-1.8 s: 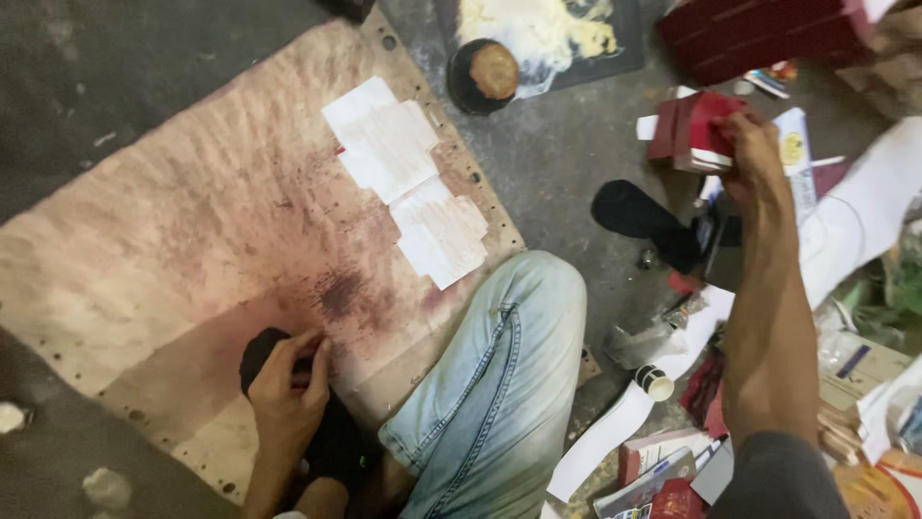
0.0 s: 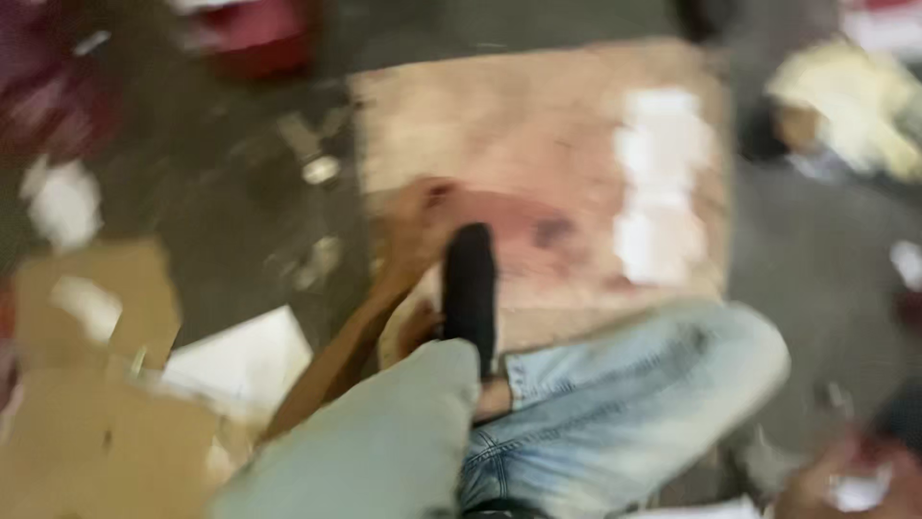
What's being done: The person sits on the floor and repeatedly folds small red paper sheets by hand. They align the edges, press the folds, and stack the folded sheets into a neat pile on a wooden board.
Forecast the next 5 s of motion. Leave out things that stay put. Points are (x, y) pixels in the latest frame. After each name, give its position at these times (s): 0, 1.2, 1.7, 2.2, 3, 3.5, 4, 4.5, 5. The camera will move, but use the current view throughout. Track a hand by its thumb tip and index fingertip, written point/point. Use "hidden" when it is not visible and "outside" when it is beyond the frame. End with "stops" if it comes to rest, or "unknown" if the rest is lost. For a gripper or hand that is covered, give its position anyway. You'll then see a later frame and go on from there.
thick stack of red paper sheets: (256, 32) outside outside outside (360, 2) outside outside (641, 208) (638, 198)
long white paper strip: hidden (262, 42) (276, 68) (310, 78) (386, 130) (404, 177) (325, 112) (546, 214) hidden
left hand: (454, 200)/(452, 182) (267, 3)/(276, 24) (280, 36)/(303, 35) (312, 57)/(320, 60) (346, 14)/(328, 11) (406, 66)/(359, 21) (407, 73)/(353, 26) (575, 164)/(576, 145) unknown

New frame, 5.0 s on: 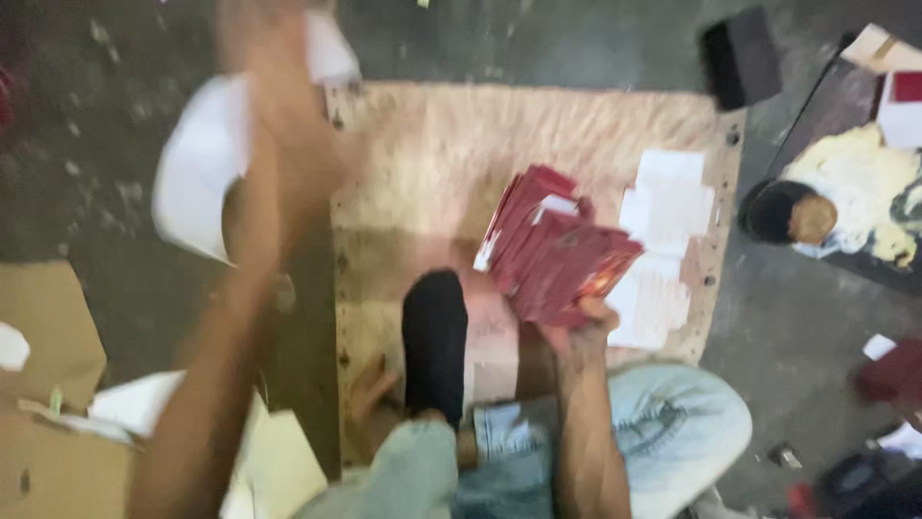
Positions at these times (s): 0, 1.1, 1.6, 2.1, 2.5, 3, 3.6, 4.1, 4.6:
thick stack of red paper sheets: (559, 252) (463, 259) (450, 274) (460, 266) (437, 261) stops
bundle of red sheets with white tabs: hidden hidden hidden hidden (475, 196) (480, 177) (483, 179) (471, 170) (469, 167)
right hand: (584, 298)/(577, 230) (499, 247)/(565, 178) (448, 280)/(499, 206) (507, 232)/(502, 195) (501, 194)/(498, 165) (492, 184)/(510, 150) (482, 193)/(510, 115) (476, 179)/(487, 131) (466, 190)/(497, 124)

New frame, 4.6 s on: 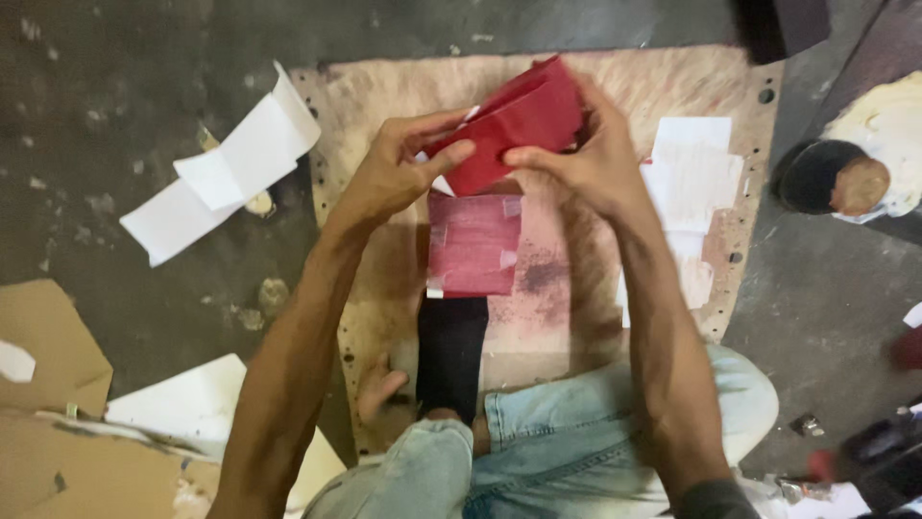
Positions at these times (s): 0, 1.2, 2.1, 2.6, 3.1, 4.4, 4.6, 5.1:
bundle of red sheets with white tabs: (504, 130) (465, 169) (457, 168) (497, 105) (478, 122) (530, 4) outside outside
bundle of red sheets with white tabs: hidden hidden hidden hidden hidden (470, 181) (477, 183) (443, 186)
left hand: (476, 147)/(483, 102) (478, 170)/(478, 173) (461, 200)/(472, 172) (480, 140)/(503, 84) (458, 149)/(479, 82) (475, 175)/(446, 106) (484, 178)/(458, 134) (449, 210)/(447, 160)
right hand: (502, 158)/(536, 74) (515, 123)/(567, 58) (510, 137)/(515, 90) (599, 127)/(678, 57) (492, 152)/(582, 54) outside (566, 77)/(586, 42) (486, 192)/(470, 153)

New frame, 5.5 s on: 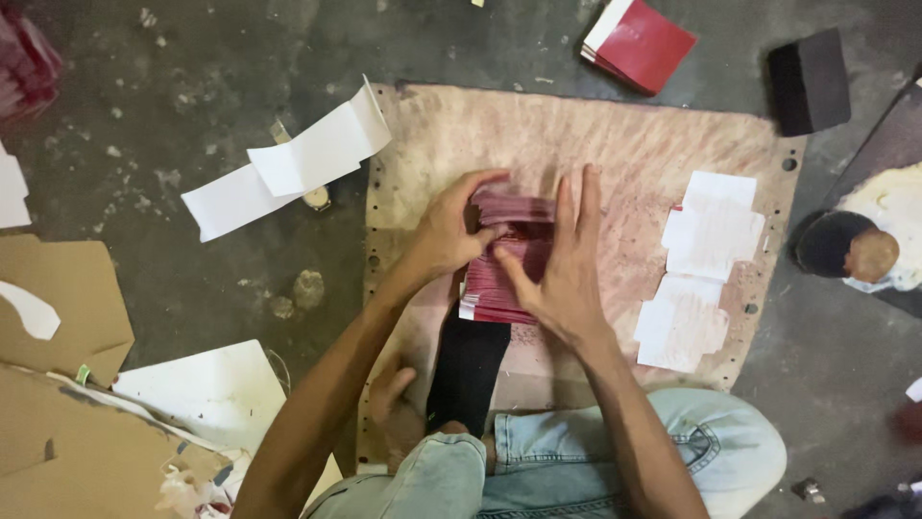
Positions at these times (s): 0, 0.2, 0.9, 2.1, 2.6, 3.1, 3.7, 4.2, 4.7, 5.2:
bundle of red sheets with white tabs: (516, 211) (514, 194) (517, 197) (479, 150) (563, 157) (569, 165) (544, 185) (516, 199) (502, 198) (518, 208)
left hand: (504, 232)/(506, 174) (501, 221)/(508, 161) (498, 207)/(509, 162) (478, 182)/(460, 141) (546, 186)/(509, 108) (543, 183)/(554, 137) (525, 204)/(529, 168) (495, 227)/(500, 187) (487, 201)/(489, 168) (488, 231)/(494, 188)
right hand: (500, 250)/(554, 181) (477, 273)/(509, 194) (462, 270)/(497, 190) (510, 226)/(565, 156) (583, 199)/(593, 150) (558, 188)/(612, 141) (571, 183)/(571, 152) (540, 205)/(549, 163) (518, 205)/(541, 153) (546, 209)/(566, 140)

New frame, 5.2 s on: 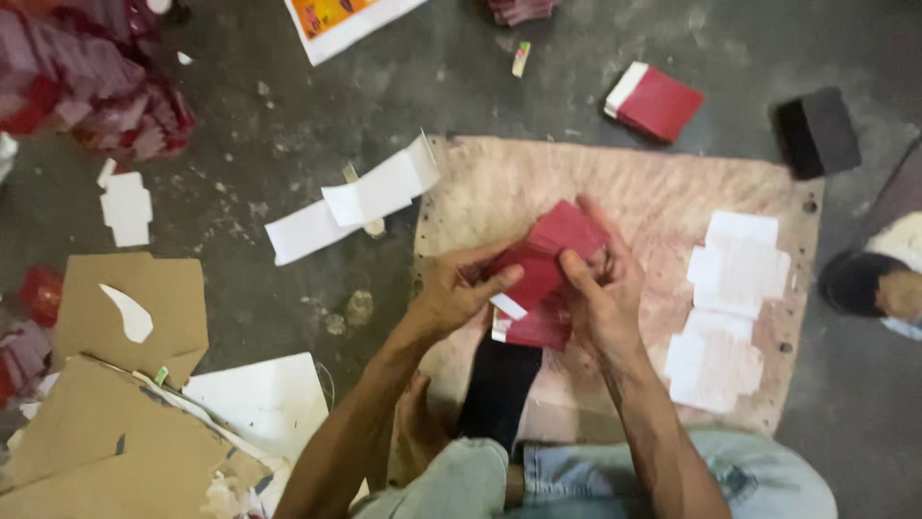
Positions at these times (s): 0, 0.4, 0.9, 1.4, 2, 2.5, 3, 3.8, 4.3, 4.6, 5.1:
thick stack of red paper sheets: (533, 329) (533, 329) (533, 329) (533, 329) (533, 329) (533, 329) (533, 329) (533, 329) (542, 300) stops
bundle of red sheets with white tabs: (545, 257) (528, 259) (517, 275) (528, 265) (566, 212) (561, 205) (565, 211) (661, 99) stops
left hand: (517, 276)/(525, 240) (514, 261)/(526, 241) (514, 269)/(516, 260) (514, 266)/(526, 256) (534, 236)/(557, 200) (531, 243)/(550, 181) (529, 229)/(554, 198) (536, 302)/(539, 245) (543, 304)/(545, 255) (547, 281)/(546, 243) (559, 282)/(552, 238)
right hand: (568, 258)/(587, 201) (538, 262)/(576, 204) (548, 252)/(559, 215) (596, 225)/(612, 189) (616, 221)/(644, 179) (547, 236)/(620, 166) (560, 230)/(633, 168) (668, 129)/(703, 77) (582, 306)/(581, 259) (585, 288)/(592, 245) (580, 286)/(600, 233)

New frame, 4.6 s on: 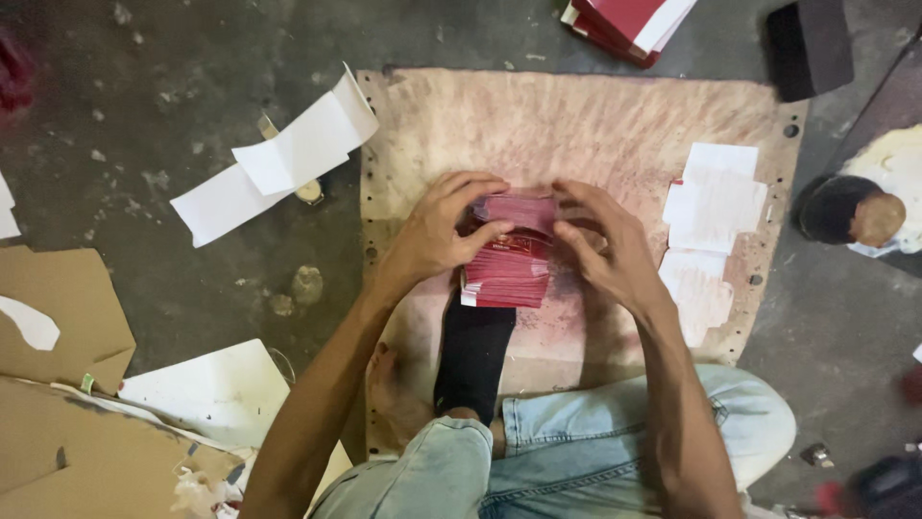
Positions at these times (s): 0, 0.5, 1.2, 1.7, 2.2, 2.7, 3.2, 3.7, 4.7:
thick stack of red paper sheets: (506, 274) (506, 274) (506, 274) (506, 274) (506, 274) (506, 274) (506, 274) (508, 253) (503, 284)
single red sheet with white tab: hidden hidden (518, 197) (519, 180) (551, 189) (550, 198) outside outside outside
left hand: (509, 232)/(504, 187) (521, 231)/(510, 181) (512, 197)/(515, 184) (505, 177)/(500, 184) (510, 190)/(516, 172) (514, 184)/(509, 169) (480, 181)/(489, 143) (492, 254)/(500, 204) (504, 234)/(513, 198)
right hand: (550, 236)/(555, 186) (543, 231)/(563, 170) (530, 234)/(556, 183) (530, 242)/(544, 200) (557, 201)/(575, 168) (563, 217)/(571, 186) outside (541, 283)/(556, 213) (563, 220)/(582, 170)

